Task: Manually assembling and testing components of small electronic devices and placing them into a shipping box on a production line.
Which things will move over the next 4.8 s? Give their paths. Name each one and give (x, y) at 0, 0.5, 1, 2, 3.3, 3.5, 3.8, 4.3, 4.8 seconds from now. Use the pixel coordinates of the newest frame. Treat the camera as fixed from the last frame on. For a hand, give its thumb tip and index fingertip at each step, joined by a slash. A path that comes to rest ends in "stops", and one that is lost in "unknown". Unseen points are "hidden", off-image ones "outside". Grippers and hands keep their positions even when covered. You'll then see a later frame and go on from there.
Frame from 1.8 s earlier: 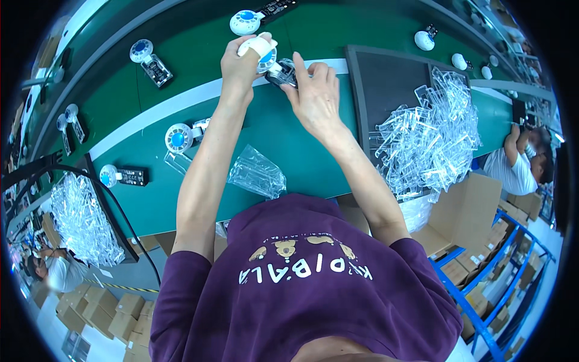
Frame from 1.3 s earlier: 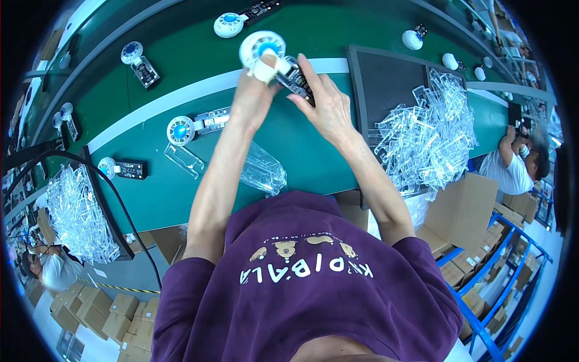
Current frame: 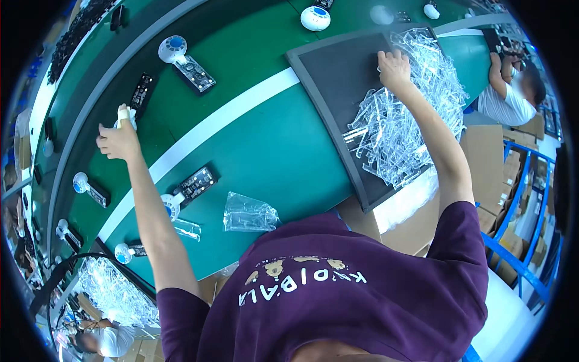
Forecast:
white mini fan with black handle: (136, 101) (122, 118) (186, 132) (216, 137) (122, 124) stops
white mini fan with black handle: (316, 16) (316, 16) (316, 16) (316, 16) (191, 64) (166, 86) (176, 138) (217, 141) (208, 139)
clear plastic cover: hidden (293, 101) (273, 128) (250, 134) (127, 142) stops
clear plastic cover: hidden hidden hidden hidden (399, 97) (355, 94) (303, 146) (313, 146) (226, 146)
left hand: (121, 110)/(97, 129) (115, 128)/(92, 140) (140, 135)/(132, 125) (217, 141)/(218, 125) (191, 77)/(172, 87) (172, 84)/(132, 84) (125, 129)/(132, 117) (162, 124)/(176, 114) (174, 133)/(172, 128)
right hand: (385, 70)/(384, 60) (315, 125)/(312, 112) (276, 154)/(275, 129) (242, 165)/(234, 137) (401, 98)/(396, 87) (362, 102)/(361, 85) (299, 132)/(297, 106) (322, 146)/(297, 152) (237, 165)/(227, 135)

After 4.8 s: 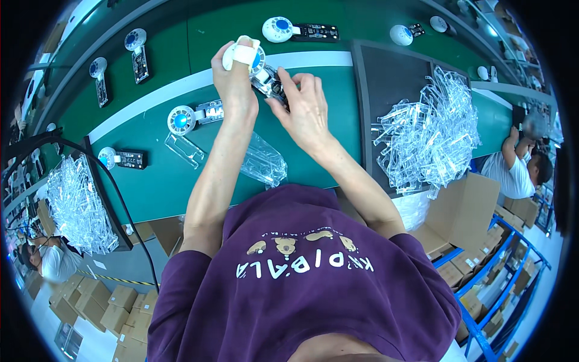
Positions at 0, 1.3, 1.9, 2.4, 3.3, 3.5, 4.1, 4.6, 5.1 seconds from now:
white mini fan with black handle: (261, 71) (174, 46) (105, 71) stops
white mini fan with black handle: (299, 31) (299, 31) (235, 35) (203, 38) (247, 74) (240, 69) (247, 68) (158, 44) (82, 93)
white mini fan with black handle: (405, 33) (405, 33) (405, 33) (405, 33) (405, 33) (405, 33) (405, 33) (405, 33) (249, 16)
clear plastic cover: (271, 86) (194, 54) (108, 82) stops
clear plastic cover: hidden hidden hidden (317, 110) (259, 93) (258, 87) (275, 65) (163, 58) (85, 100)
left hand: (244, 43)/(234, 46) (168, 39)/(170, 41) (203, 40)/(187, 53) (194, 23)/(185, 26) (254, 35)/(241, 36) (249, 53)/(260, 49) (252, 83)/(234, 61) (149, 44)/(130, 53) (217, 23)/(190, 30)
right hand: (276, 103)/(283, 72) (373, 63)/(374, 57) (438, 121)/(432, 113) (327, 134)/(320, 113) (274, 110)/(283, 78) (279, 106)/(283, 74) (293, 51)/(269, 67) (406, 106)/(402, 97) (406, 116)/(403, 110)

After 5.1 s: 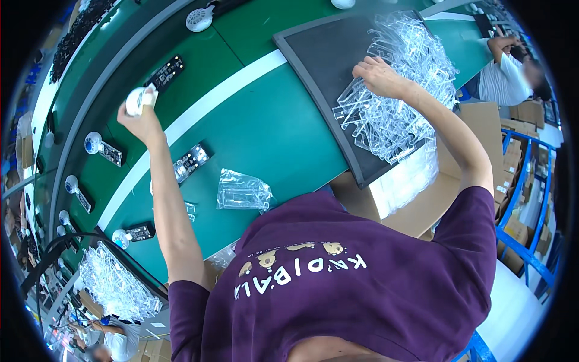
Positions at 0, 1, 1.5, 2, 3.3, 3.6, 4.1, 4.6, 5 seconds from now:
white mini fan with black handle: (154, 86) (157, 150) (160, 165) (150, 169) (63, 224) stops
white mini fan with black handle: (204, 17) (204, 17) (204, 17) (204, 17) (119, 91) (115, 94) (85, 123) (122, 164) (146, 156)
clear plastic cover: hidden (245, 137) (194, 135) (197, 141) hidden (68, 225) stops
clear plastic cover: hidden hidden hidden hidden hidden hidden hidden (253, 127) (219, 79)
clear plastic cover: hidden hidden hidden hidden hidden hidden (246, 129) (245, 158) (245, 158)
clear plastic cover: hidden hidden hidden hidden hidden hidden (299, 148) (289, 156) (289, 156)
left hand: (146, 90)/(131, 105) (122, 129)/(130, 117) (162, 111)/(158, 113) (167, 130)/(180, 110) (116, 94)/(109, 109) (106, 103)/(101, 116) (82, 118)/(69, 124) (79, 164)/(98, 131) (104, 150)/(129, 124)
right hand: (368, 81)/(361, 76) (272, 123)/(258, 115) (243, 128)/(235, 98) (218, 142)/(204, 110) (344, 79)/(351, 76) (348, 74)/(359, 78) (262, 101)/(265, 95) (274, 115)/(252, 104) (243, 107)/(237, 87)

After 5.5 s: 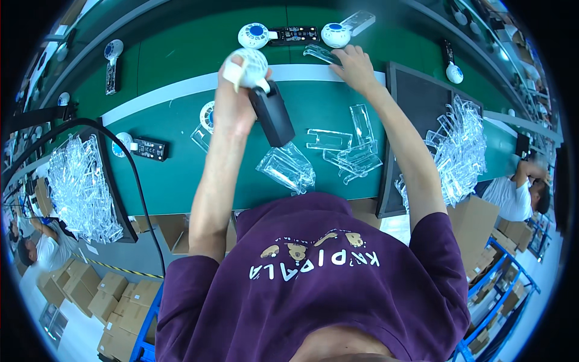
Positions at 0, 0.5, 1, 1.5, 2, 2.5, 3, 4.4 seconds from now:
white mini fan with black handle: (261, 95) (220, 150) (214, 152) stops
white mini fan with black handle: (276, 35) (276, 35) (226, 40) (203, 45) (265, 105) (164, 39) (100, 71) (100, 71)
white mini fan with white handle: (346, 30) (346, 30) (346, 30) (346, 30) (346, 30) (346, 30) (232, 22) (282, 70)
clear plastic cover: (321, 54) (298, 13) (213, 12) (170, 1) (312, 80) (176, 46) (104, 87) (104, 87)
clear plastic cover: (329, 139) (329, 139) (329, 139) (329, 139) (329, 139) (323, 139) (333, 109) (289, 86)
left hand: (233, 56)/(247, 55) (206, 131)/(177, 132) (209, 39)/(209, 48) (214, 40)/(217, 37) (262, 85)/(241, 61) (160, 43)/(145, 56) (214, 26)/(204, 36) (276, 44)/(273, 41)
right hand: (335, 68)/(339, 52) (304, 52)/(303, 25) (257, 52)/(247, 33) (244, 61)/(242, 34) (311, 31)/(282, 50) (330, 143)/(330, 128) (335, 111)/(324, 113) (295, 90)/(302, 66)

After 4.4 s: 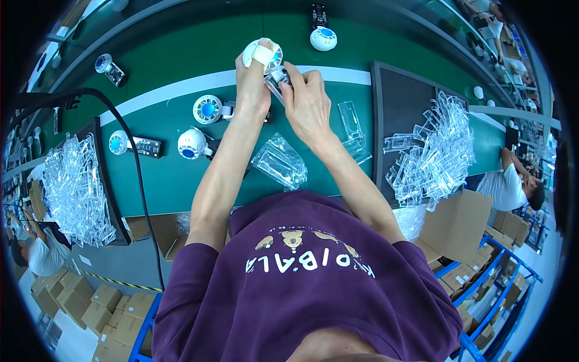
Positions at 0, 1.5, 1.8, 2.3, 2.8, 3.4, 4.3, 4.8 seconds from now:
white mini fan with white handle: (271, 68) (312, 82) (267, 49) (118, 64) stops
white mini fan with black handle: (321, 29) (321, 29) (321, 29) (229, 28) (228, 17) (239, 28) (256, 62) (268, 80)
clear plastic cover: (279, 81) (303, 91) (270, 77) (154, 59) stops
clear plastic cover: (349, 120) (349, 120) (349, 120) (345, 104) (326, 101) (282, 31) (283, 78) (302, 74)
left hand: (266, 44)/(263, 43) (312, 95)/(291, 65) (254, 44)/(250, 40) (230, 44)/(200, 39) (229, 29)/(212, 9) (191, 18)/(208, 5) (267, 54)/(266, 48) (298, 76)/(284, 56)
right hand: (284, 86)/(290, 64) (332, 69)/(306, 73) (319, 65)/(311, 77) (342, 110)/(356, 89) (331, 109)/(314, 97) (281, 51)/(286, 21) (285, 78)/(294, 56) (336, 48)/(311, 62)

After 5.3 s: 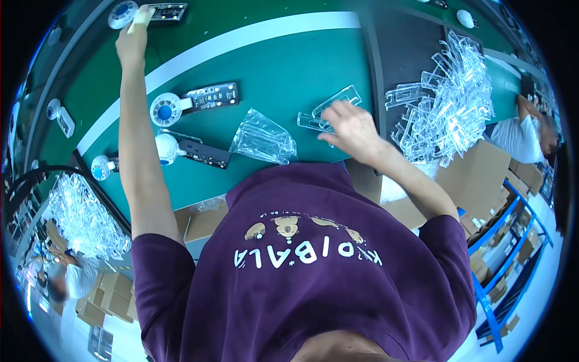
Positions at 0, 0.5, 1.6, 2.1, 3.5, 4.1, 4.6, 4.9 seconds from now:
white mini fan with black handle: (147, 14) (44, 156) stops
white mini fan with black handle: (194, 102) (200, 85) (212, 64) (199, 64) (106, 42) stops
white mini fan with black handle: (498, 31) (498, 31) (498, 31) (498, 31) outside (241, 52) (238, 58) (244, 52)
clear plastic cover: (167, 12) (144, 25) (144, 25) (144, 25) hidden hidden hidden hidden
clear plastic cover: (330, 113) (288, 64) (235, 68) (250, 51) (114, 49) stops
clear plastic cover: (314, 122) (314, 122) (314, 122) (314, 122) (326, 81) (265, 45) (277, 57) (290, 60)
left hand: (145, 15)/(137, 22) (182, 77)/(174, 80) (177, 45)/(167, 43) (199, 53)/(191, 39) outside outside/(217, 6) (243, 33)/(253, 22) (268, 30)/(258, 18)
right hand: (324, 124)/(328, 114) (295, 69)/(297, 49) (234, 87)/(229, 47) (274, 21)/(256, 30) (340, 76)/(317, 69) (271, 59)/(276, 21) (282, 74)/(278, 32) (316, 31)/(297, 31)

